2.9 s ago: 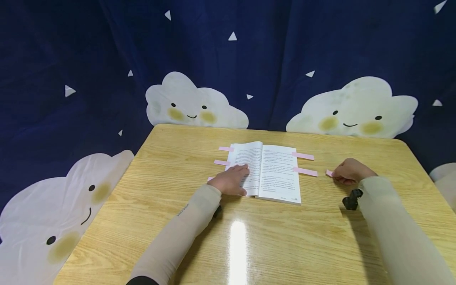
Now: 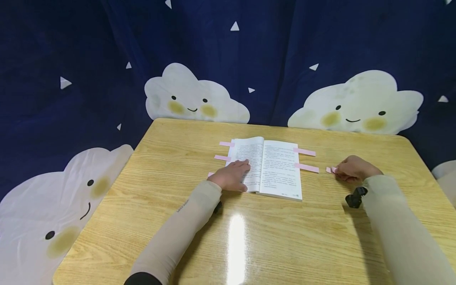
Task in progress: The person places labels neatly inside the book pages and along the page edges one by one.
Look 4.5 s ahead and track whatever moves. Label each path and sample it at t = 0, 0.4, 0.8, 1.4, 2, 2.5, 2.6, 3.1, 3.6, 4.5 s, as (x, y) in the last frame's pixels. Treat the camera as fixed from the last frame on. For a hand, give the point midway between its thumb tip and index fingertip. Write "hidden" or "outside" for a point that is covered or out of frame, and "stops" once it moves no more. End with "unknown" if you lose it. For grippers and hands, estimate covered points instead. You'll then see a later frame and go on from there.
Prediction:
pink sticky label: (334, 169) (331, 170) (332, 170) (333, 169) (334, 169) (341, 167) (342, 166) (329, 172) (306, 178) (300, 186)

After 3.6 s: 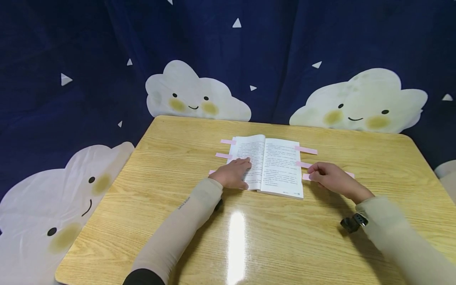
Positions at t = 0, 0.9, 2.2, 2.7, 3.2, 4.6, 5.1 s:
pink sticky label: (307, 177) (301, 185) (299, 187) hidden hidden hidden hidden
right hand: (310, 175) (303, 183) (301, 187) (301, 189) (299, 185) (261, 164) (263, 163)

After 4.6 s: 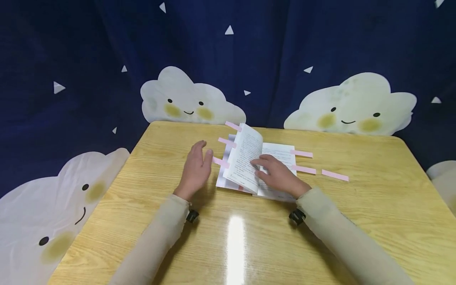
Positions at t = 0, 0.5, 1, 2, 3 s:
paperback book: (257, 165) (258, 164) (264, 165) (273, 163) (274, 168)
left hand: (214, 148) (222, 162) (245, 165) (272, 173) (269, 186)
right hand: (256, 168) (257, 167) (256, 164) (279, 159) (295, 170)

